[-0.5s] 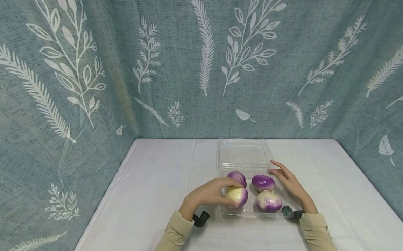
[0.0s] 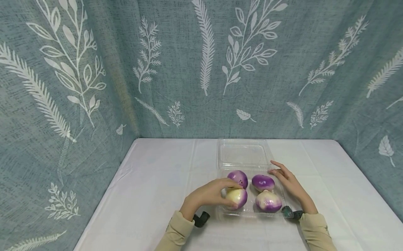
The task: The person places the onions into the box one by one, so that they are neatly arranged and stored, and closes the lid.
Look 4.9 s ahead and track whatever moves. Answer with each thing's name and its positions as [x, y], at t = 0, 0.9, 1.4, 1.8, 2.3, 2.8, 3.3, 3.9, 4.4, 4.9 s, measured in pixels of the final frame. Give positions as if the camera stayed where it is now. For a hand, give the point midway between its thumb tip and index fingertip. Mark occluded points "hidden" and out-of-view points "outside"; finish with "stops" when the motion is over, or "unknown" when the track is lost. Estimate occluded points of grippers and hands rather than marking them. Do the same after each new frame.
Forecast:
left hand: [230, 195] [229, 196] [229, 197] [230, 198] [229, 196] [227, 188] [224, 184] [220, 176] [218, 171] unknown

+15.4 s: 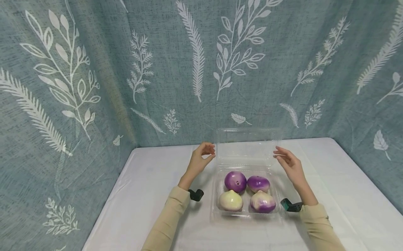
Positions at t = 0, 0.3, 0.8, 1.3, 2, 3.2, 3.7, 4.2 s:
right hand: [267, 152] [267, 150] [266, 146] [265, 143] [264, 146] [267, 150] [270, 153] [271, 155]

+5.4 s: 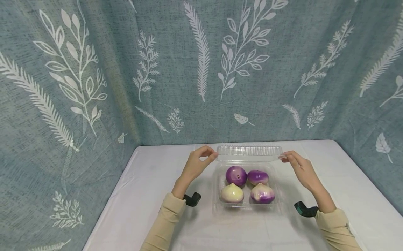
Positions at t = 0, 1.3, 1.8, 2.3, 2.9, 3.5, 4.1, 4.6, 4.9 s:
left hand: [209, 154] [208, 167] [208, 170] [208, 174] [209, 178] [208, 182] [208, 184] stops
right hand: [274, 154] [274, 165] [274, 168] [275, 170] [274, 176] [274, 179] [273, 183] stops

